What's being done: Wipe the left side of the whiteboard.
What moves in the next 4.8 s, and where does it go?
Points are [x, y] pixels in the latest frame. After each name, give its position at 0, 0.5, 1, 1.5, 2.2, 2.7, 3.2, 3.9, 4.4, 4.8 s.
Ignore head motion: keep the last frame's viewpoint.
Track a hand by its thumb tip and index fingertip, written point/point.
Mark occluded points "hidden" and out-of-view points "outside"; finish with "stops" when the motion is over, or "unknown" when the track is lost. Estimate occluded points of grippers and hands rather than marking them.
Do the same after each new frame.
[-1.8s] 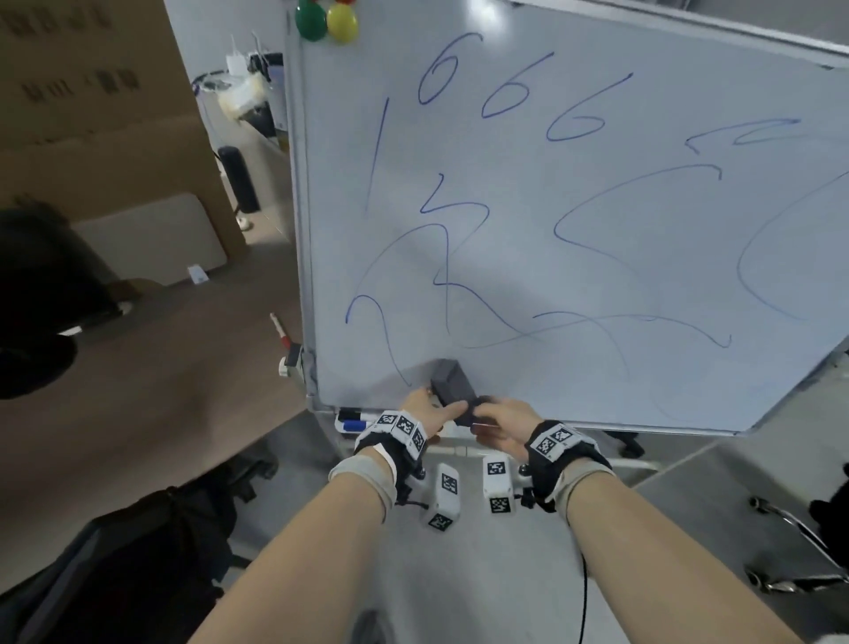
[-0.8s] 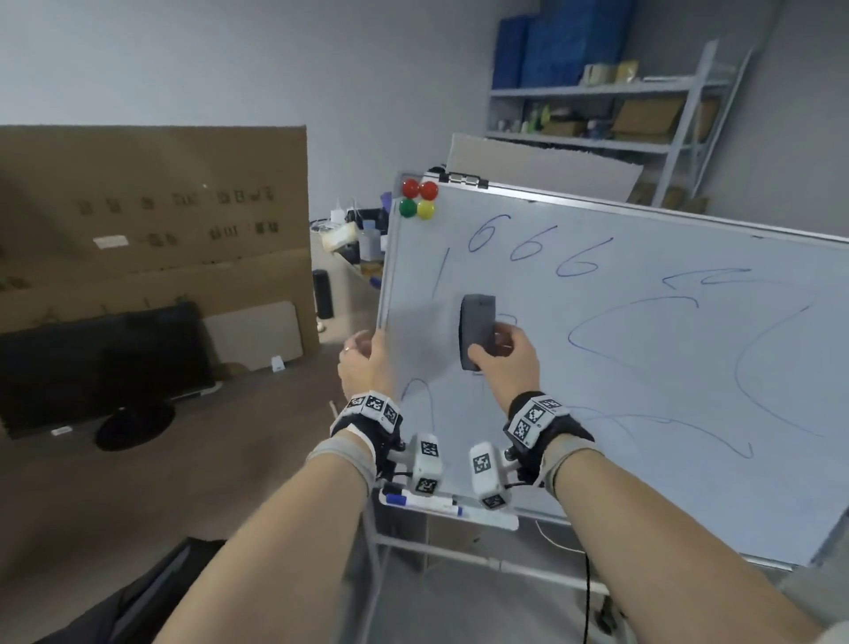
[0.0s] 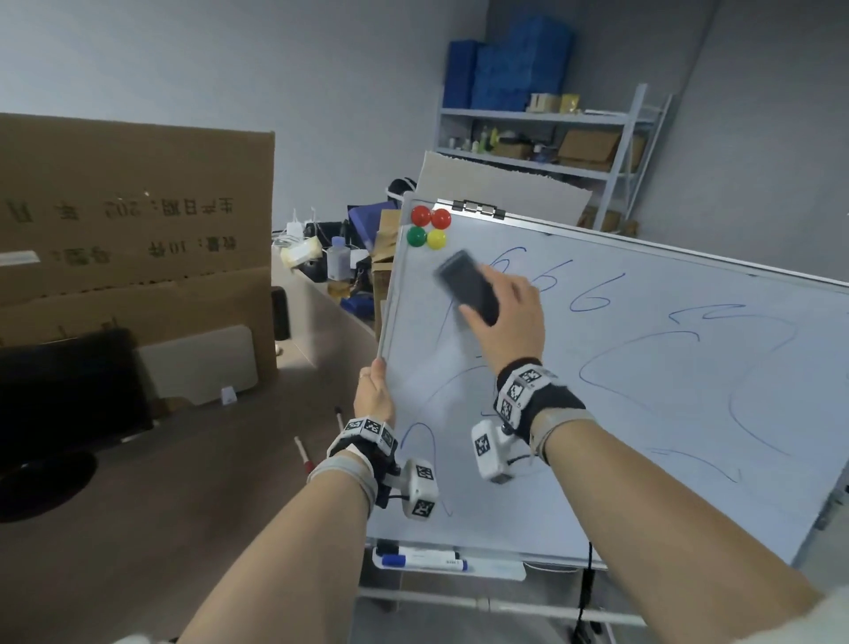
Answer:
dark gray whiteboard eraser: [468, 287] [437, 348] [413, 410] [406, 455] [449, 515] [455, 408] [415, 448] [412, 399] [541, 314] [491, 354]
left hand: [376, 360]/[386, 375] [373, 354]/[383, 372] [370, 387]/[381, 405] [365, 414]/[372, 430] [359, 426]/[367, 436] [362, 419]/[359, 430] [345, 404]/[370, 421] [341, 402]/[372, 423] [391, 316]/[395, 342] [381, 341]/[388, 359]
right hand: [465, 307]/[483, 268] [437, 370]/[439, 330] [416, 434]/[420, 394] [412, 480]/[414, 436] [458, 538]/[460, 512] [462, 424]/[470, 396] [426, 466]/[419, 432] [423, 417]/[422, 383] [535, 335]/[566, 306] [498, 382]/[505, 342]

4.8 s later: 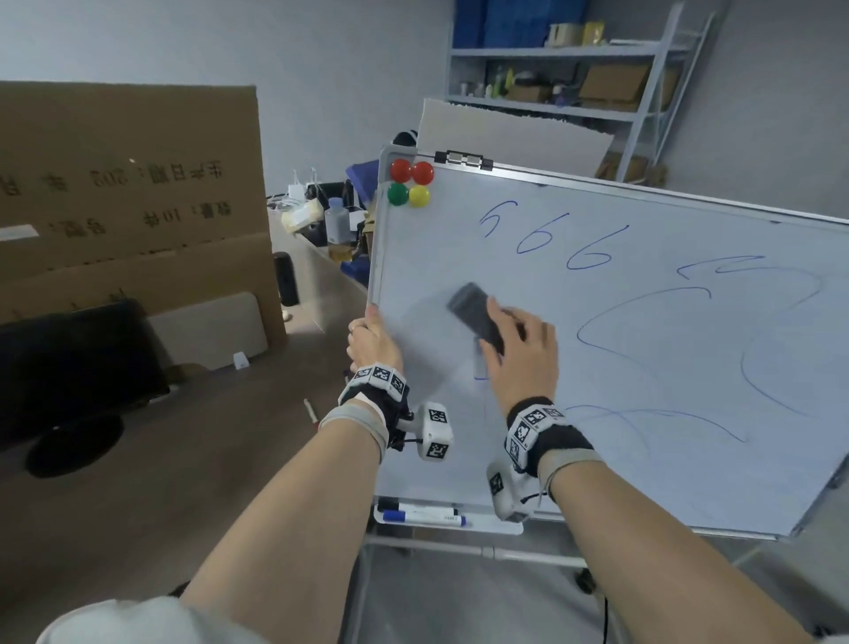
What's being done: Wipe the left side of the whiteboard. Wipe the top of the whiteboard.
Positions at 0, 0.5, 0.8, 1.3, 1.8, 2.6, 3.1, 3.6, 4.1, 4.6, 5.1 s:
dark gray whiteboard eraser: [479, 316] [548, 321] [471, 418] [451, 435] [497, 434] [500, 314] [474, 236] [473, 230] [545, 233] [635, 259] [644, 246]
left hand: [366, 306]/[376, 323] [365, 309]/[373, 328] [358, 342]/[369, 357] [354, 357]/[363, 367] [354, 386]/[360, 400] [366, 285]/[377, 306] [362, 240]/[375, 258] [361, 241]/[377, 258] [362, 243]/[380, 256] [365, 249]/[379, 260] [364, 252]/[373, 266]
right hand: [487, 345]/[493, 303] [536, 350]/[567, 317] [482, 449]/[487, 412] [461, 464]/[459, 424] [495, 461]/[512, 434] [491, 339]/[522, 305] [467, 259]/[488, 210] [465, 248]/[489, 201] [532, 250]/[569, 208] [612, 269]/[665, 244] [621, 259]/[671, 231]

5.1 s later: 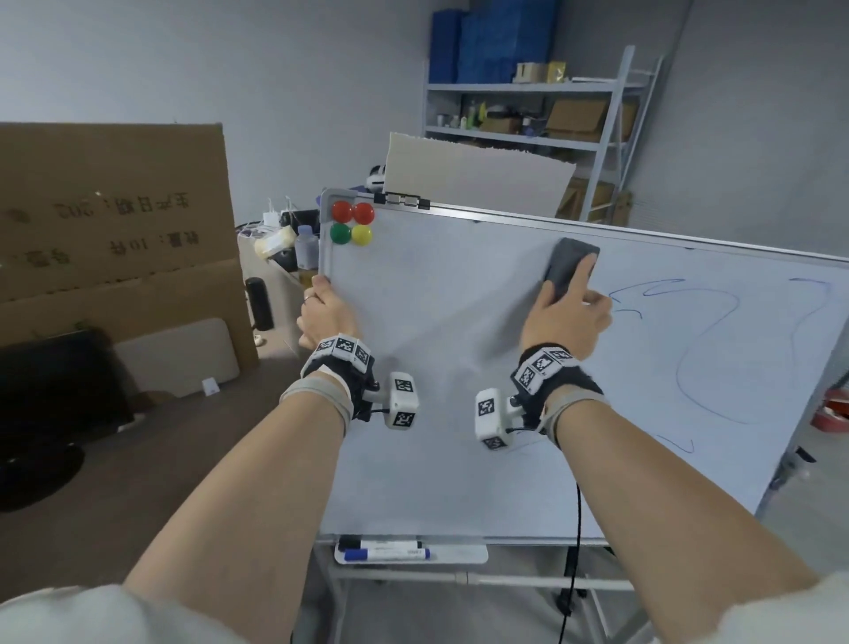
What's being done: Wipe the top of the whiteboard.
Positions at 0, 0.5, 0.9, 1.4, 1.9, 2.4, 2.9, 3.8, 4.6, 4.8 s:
dark gray whiteboard eraser: [568, 270] [607, 271] [570, 272] [689, 297] [739, 277] [743, 282] [669, 311] [794, 275] [799, 344] [777, 323]
left hand: [310, 279]/[324, 291] [512, 220]/[502, 177] [522, 238]/[525, 206] [532, 232]/[522, 213] [621, 228]/[615, 222] [615, 222]/[606, 221] [604, 224]/[593, 220] [722, 244]/[702, 235] [715, 258]/[693, 230] [710, 263]/[691, 231]
right hand: [548, 281]/[590, 256] [595, 286]/[630, 249] [556, 287]/[585, 243] [675, 307]/[719, 288] [718, 286]/[759, 262] [724, 293]/[761, 269] [658, 325]/[681, 294] [779, 285]/[814, 256] [785, 346]/[819, 336] [765, 329]/[797, 315]

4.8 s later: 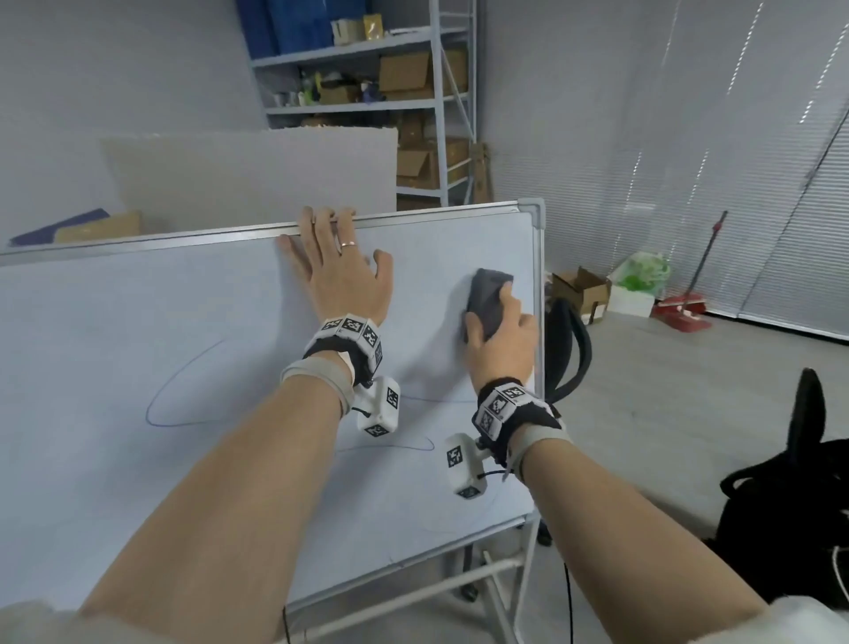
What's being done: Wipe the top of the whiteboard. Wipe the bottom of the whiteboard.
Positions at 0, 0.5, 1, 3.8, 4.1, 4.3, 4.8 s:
dark gray whiteboard eraser: [487, 303] [508, 329] [342, 280] [188, 431] [215, 523] [192, 418] [236, 442]
left hand: [375, 255]/[348, 217] [378, 258]/[350, 215] [212, 249]/[198, 222] [114, 630]/outside [116, 605]/[67, 635] [120, 558]/[43, 603] [168, 592]/[116, 625]
right hand: [474, 314]/[507, 287] [491, 333]/[529, 321] [340, 306]/[354, 254] [207, 455]/[195, 415] [238, 538]/[206, 506] [216, 438]/[199, 394] [264, 458]/[235, 422]

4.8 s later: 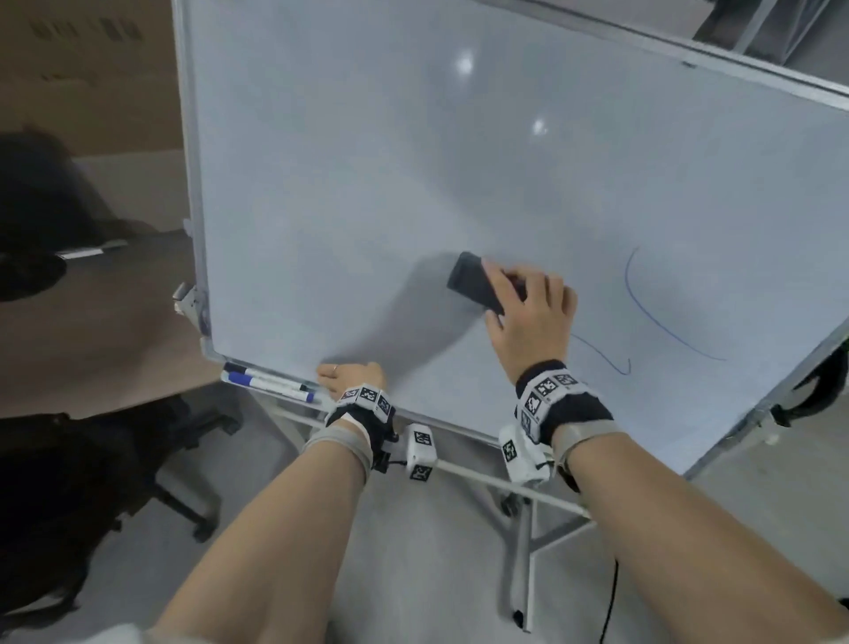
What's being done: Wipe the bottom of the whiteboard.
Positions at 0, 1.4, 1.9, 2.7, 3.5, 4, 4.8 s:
dark gray whiteboard eraser: [482, 284] [517, 339] [511, 361] [512, 386] [564, 338] [526, 424] [583, 397]
left hand: [360, 371]/[317, 371] [408, 411]/[397, 399] [449, 427]/[429, 431] [444, 430]/[429, 432] [473, 439]/[459, 438] [439, 410]/[430, 403] [510, 424]/[494, 429]
right hand: [496, 312]/[493, 264] [524, 368]/[524, 324] [519, 379]/[514, 343] [515, 407]/[513, 373] [566, 360]/[575, 325] [530, 448]/[530, 416] [584, 421]/[594, 389]

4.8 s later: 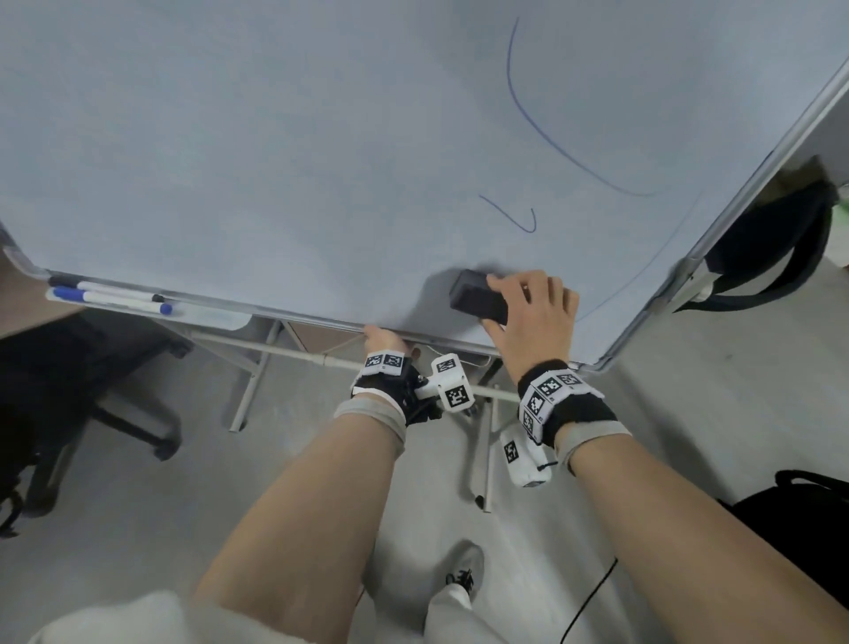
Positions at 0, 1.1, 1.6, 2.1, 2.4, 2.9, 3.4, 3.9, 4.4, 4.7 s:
dark gray whiteboard eraser: [484, 297] [576, 317] [621, 304] [737, 213] [585, 276] [591, 228] [634, 168] [632, 152] [658, 131] [674, 150]
left hand: [412, 334]/[397, 341] [421, 326]/[437, 349] unknown
right hand: [486, 327]/[496, 287] [573, 343]/[598, 311] [612, 334]/[641, 302] [706, 233]/[767, 217] [580, 308]/[610, 269] [581, 257]/[621, 225] [610, 196]/[666, 170] [607, 181]/[666, 151] [628, 158]/[693, 134] [630, 170]/[699, 155]

